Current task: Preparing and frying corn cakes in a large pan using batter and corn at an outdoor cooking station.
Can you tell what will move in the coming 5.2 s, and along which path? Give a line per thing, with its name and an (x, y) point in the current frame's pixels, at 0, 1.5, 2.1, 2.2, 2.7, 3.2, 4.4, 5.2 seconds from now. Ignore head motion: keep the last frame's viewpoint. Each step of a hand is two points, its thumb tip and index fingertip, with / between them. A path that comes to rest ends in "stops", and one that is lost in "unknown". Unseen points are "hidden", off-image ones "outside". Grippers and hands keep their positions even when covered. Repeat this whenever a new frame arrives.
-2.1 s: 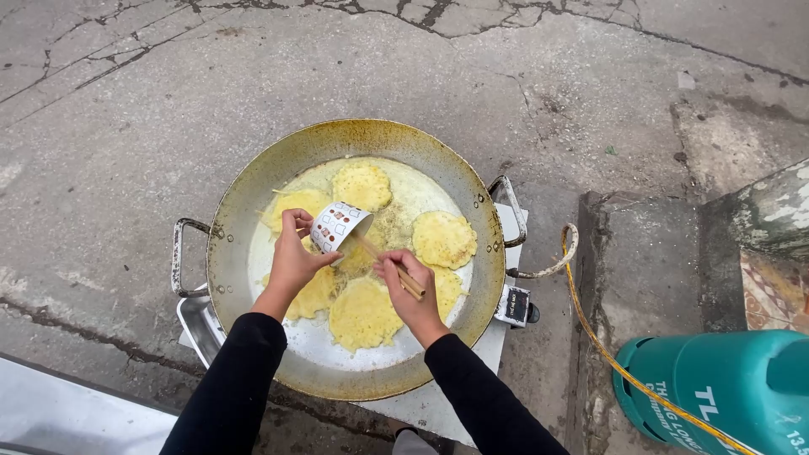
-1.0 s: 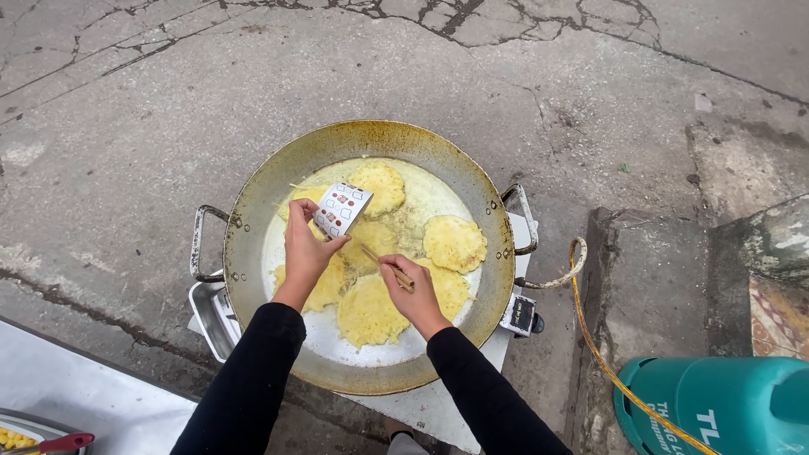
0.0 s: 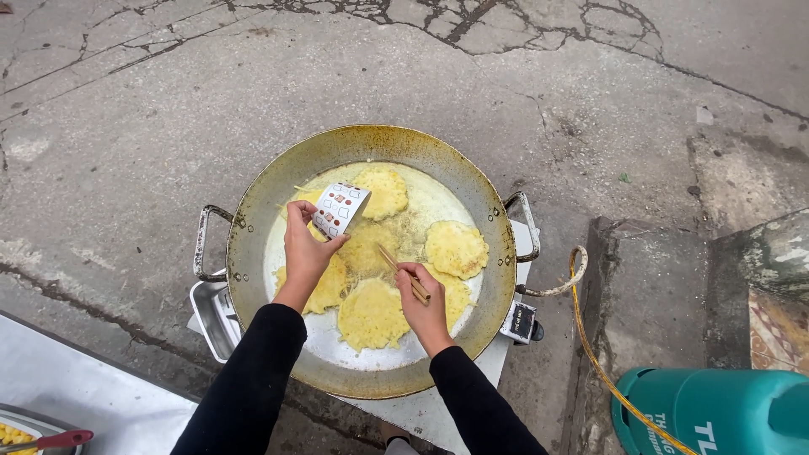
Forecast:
small patterned bowl: (340, 210) (346, 212) (362, 220) (362, 219) (367, 220) (317, 222) (312, 248) outside
pair of wooden chopsticks: (402, 273) (405, 281) (399, 258) (405, 267) (407, 266) (422, 269) (402, 282) outside
left hand: (347, 238)/(313, 212) (353, 235)/(315, 212) (360, 244)/(331, 211) (360, 248)/(334, 215) (364, 252)/(341, 219) (325, 240)/(282, 236) (301, 269)/(263, 268) outside
right hand: (401, 274)/(396, 268) (402, 282)/(397, 277) (398, 259)/(393, 255) (409, 268)/(401, 267) (410, 266)/(402, 264) (428, 268)/(418, 264) (413, 274)/(400, 276) outside

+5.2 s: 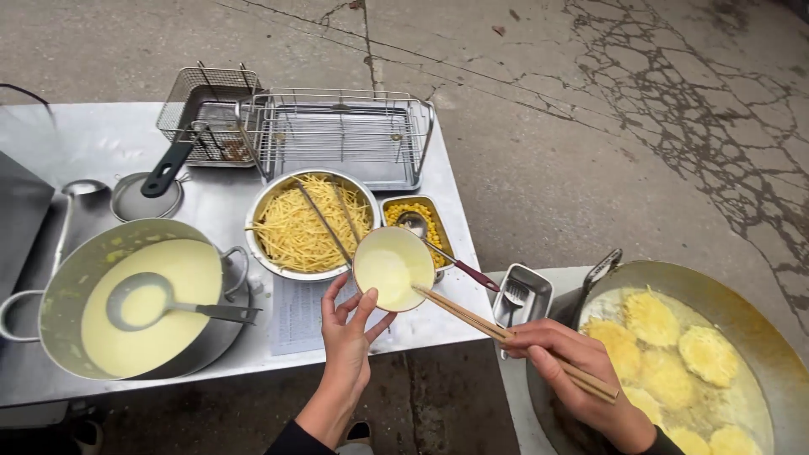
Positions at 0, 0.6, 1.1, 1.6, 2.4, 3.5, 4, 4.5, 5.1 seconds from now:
small patterned bowl: (393, 268) (319, 315) (313, 301) (316, 261) (267, 214) (280, 194) (286, 200) (274, 201) (135, 218)
pair of wooden chopsticks: (512, 341) (406, 247) (436, 228) (450, 244) (458, 237) (479, 247) (457, 227) (452, 244) (300, 255)
metal tongs: (336, 225) (336, 225) (350, 214) (362, 211) (365, 236) (382, 246) (344, 213) (358, 218) (328, 236)
left hand: (374, 292)/(349, 276) (298, 338)/(277, 336) (292, 326)/(274, 324) (302, 280)/(287, 283) (263, 231)/(233, 239) (272, 216)/(241, 212) (279, 218)/(251, 215) (258, 220)/(246, 219) (113, 256)/(112, 245)
right hand: (546, 345)/(516, 347) (321, 269)/(351, 222) (360, 243)/(376, 233) (381, 246)/(379, 216) (391, 261)/(382, 233) (409, 272)/(401, 243) (384, 255)/(374, 216) (373, 253)/(380, 220) (226, 278)/(237, 274)

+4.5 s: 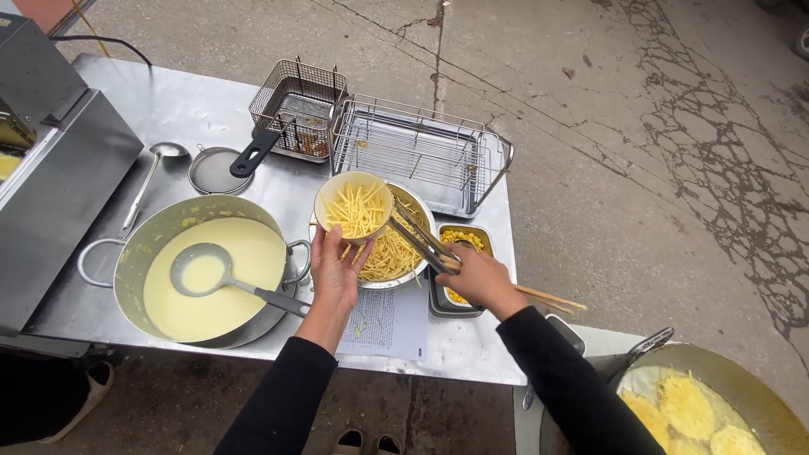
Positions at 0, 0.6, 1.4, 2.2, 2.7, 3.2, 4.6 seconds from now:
small patterned bowl: (354, 207) (240, 201) (86, 226) (72, 257) (147, 248) (135, 241) (70, 259)
pair of wooden chopsticks: (516, 288) (366, 265) (343, 288) (326, 272) (324, 272) (340, 275) (305, 261)
metal tongs: (423, 239) (387, 251) stops
gray ladle: (231, 282) (231, 282) (240, 282) (220, 257) (156, 230) (171, 226) (219, 242)
left hand: (338, 223)/(322, 218) (219, 234)/(211, 220) (47, 257)/(44, 247) (68, 279)/(18, 269) (106, 265)/(96, 276) (106, 263)/(76, 273) (70, 274)/(5, 287)
right hand: (436, 279)/(445, 246) (294, 271)/(303, 269) (282, 306)/(271, 291) (270, 276)/(272, 257) (272, 287)/(216, 254) (292, 294)/(232, 253) (278, 281)/(270, 256)

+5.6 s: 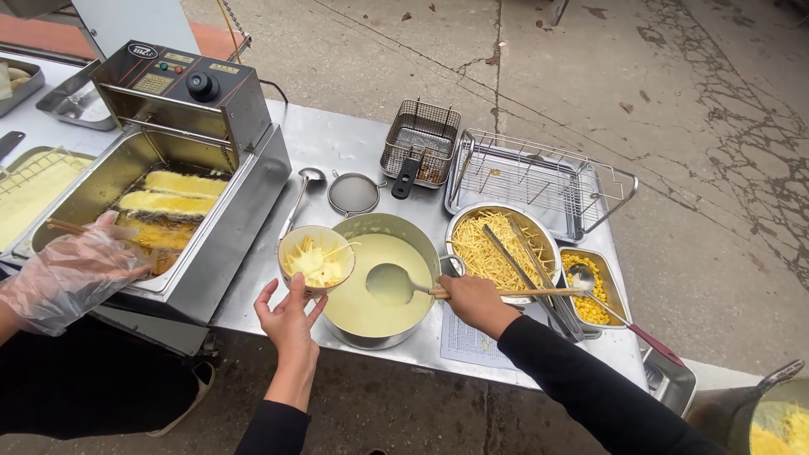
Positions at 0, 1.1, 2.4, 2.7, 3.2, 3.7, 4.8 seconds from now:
small patterned bowl: (315, 259) (434, 245) (486, 273) (503, 283) (565, 319) (567, 363) (530, 339)
pair of wooden chopsticks: (508, 292) (497, 242) (583, 276) (603, 260) (661, 330) (709, 409) (605, 374)
left hand: (300, 275)/(272, 284) (410, 254)/(399, 247) (457, 272)/(452, 264) (473, 276)/(470, 271) (541, 318)/(525, 305) (541, 367)/(529, 361) (491, 291)/(484, 293)
right hand: (445, 298)/(442, 289) (484, 242)/(481, 242) (563, 279)/(560, 278) (586, 255)/(581, 261) (649, 314)/(638, 330) (744, 394)/(708, 410) (609, 372)/(594, 378)

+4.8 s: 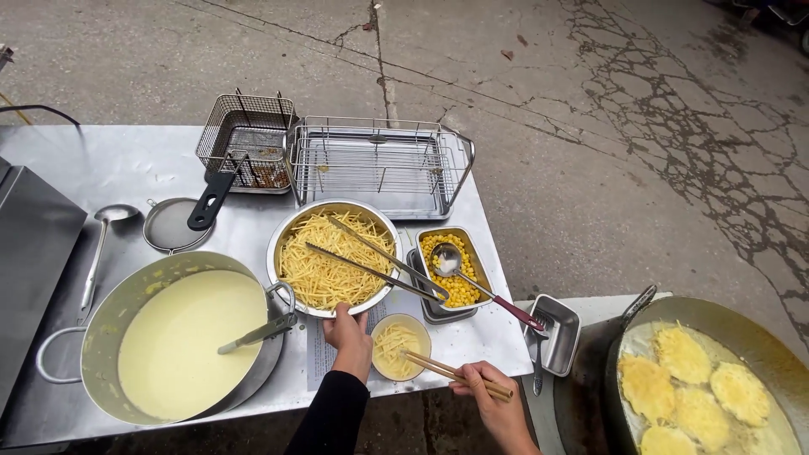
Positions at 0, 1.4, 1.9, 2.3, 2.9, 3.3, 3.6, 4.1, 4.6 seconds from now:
pair of wooden chopsticks: (458, 375) (416, 371) (406, 352) stops
metal tongs: (379, 262) (379, 262) (379, 262) (389, 243) (454, 340) (462, 339) (533, 398) outside outside
steel bowl of potato strips: (334, 258) (347, 239) stops
left hand: (346, 306)/(340, 308) (339, 343)/(334, 340) (321, 380)/(324, 372) (300, 422)/(307, 414) (416, 387)/(414, 401) (401, 391)/(402, 396) (397, 425)/(380, 394) outside outside
right hand: (466, 368)/(455, 376) (406, 411)/(409, 389) (413, 301)/(413, 266) (410, 290)/(429, 260) (476, 397)/(490, 368) (479, 402)/(493, 375) (518, 441)/(510, 427) outside outside

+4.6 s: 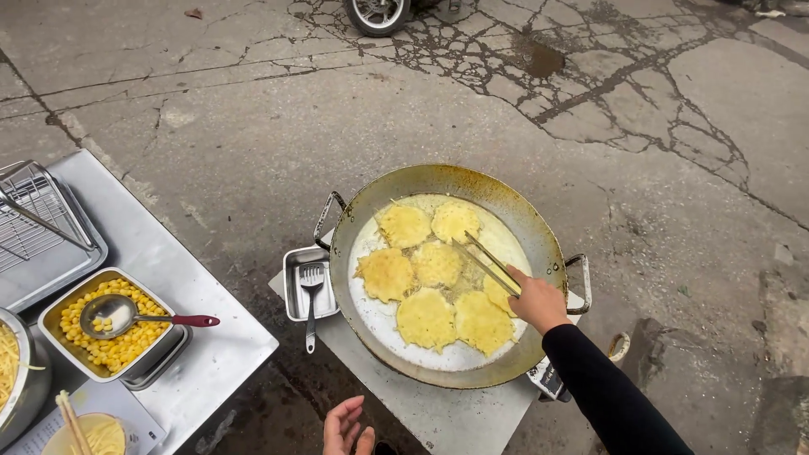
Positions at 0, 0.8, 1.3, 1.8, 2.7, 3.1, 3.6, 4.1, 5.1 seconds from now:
metal tongs: (493, 264) (549, 316) (540, 296) (505, 309) (459, 351) (470, 356) (447, 331) (419, 314) (443, 256)
round yellow fritter: (503, 288) (510, 287) (492, 268) (488, 254) stops
round yellow fritter: (426, 318) (426, 318) (426, 318) (426, 318) (429, 317) (444, 317) (440, 343) stops
left hand: (371, 423)/(362, 401) (377, 406)/(374, 386) (379, 407)/(377, 389) (379, 417)/(381, 396) (437, 431)/(446, 413) (395, 426)/(400, 407) (389, 426)/(396, 408) (374, 425)/(380, 406) (359, 423)/(367, 408)
right hand: (515, 298)/(509, 266) (609, 330)/(566, 308) (585, 315)/(557, 288) (561, 346)/(529, 305) (489, 395)/(482, 348) (518, 394)/(491, 349) (475, 367)/(471, 328) (441, 347)/(448, 312) (467, 289)/(462, 255)

